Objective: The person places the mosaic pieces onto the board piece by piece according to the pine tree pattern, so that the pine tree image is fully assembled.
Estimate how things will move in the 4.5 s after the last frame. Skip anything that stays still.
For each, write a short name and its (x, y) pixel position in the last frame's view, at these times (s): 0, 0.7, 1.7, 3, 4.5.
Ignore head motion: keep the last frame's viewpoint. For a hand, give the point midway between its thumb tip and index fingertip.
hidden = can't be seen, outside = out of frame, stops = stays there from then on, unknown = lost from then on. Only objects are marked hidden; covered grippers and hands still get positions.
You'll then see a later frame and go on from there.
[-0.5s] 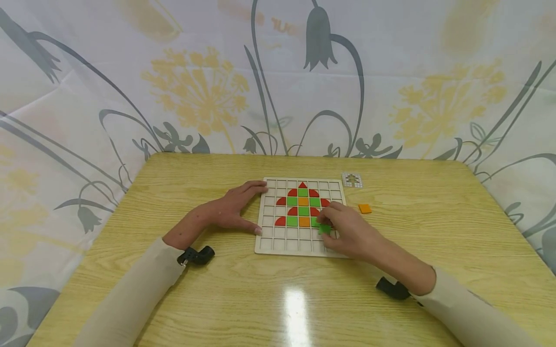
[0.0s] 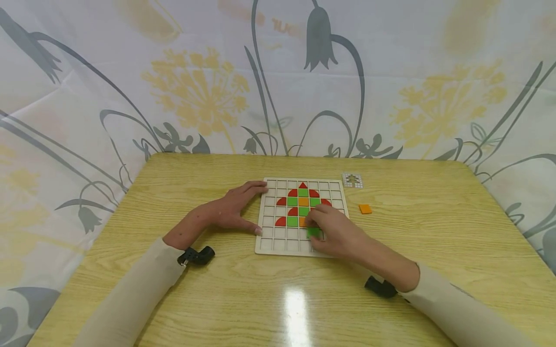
right hand: (311, 232) (304, 232) (304, 232) (331, 222) (363, 211)

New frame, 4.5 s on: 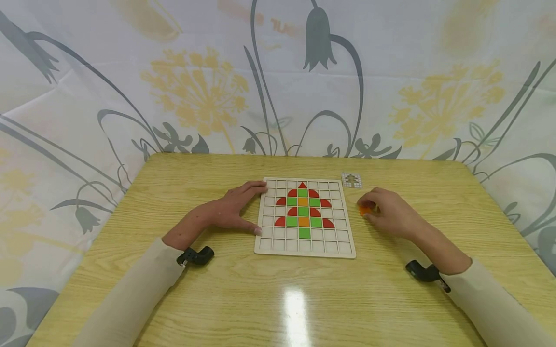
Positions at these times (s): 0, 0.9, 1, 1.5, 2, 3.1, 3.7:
orange square mosaic tile: (365, 209) (353, 217) (350, 219) (339, 225) (328, 232) (305, 245) (304, 245)
right hand: (362, 211) (351, 219) (348, 220) (337, 227) (326, 234) (303, 244) (308, 241)

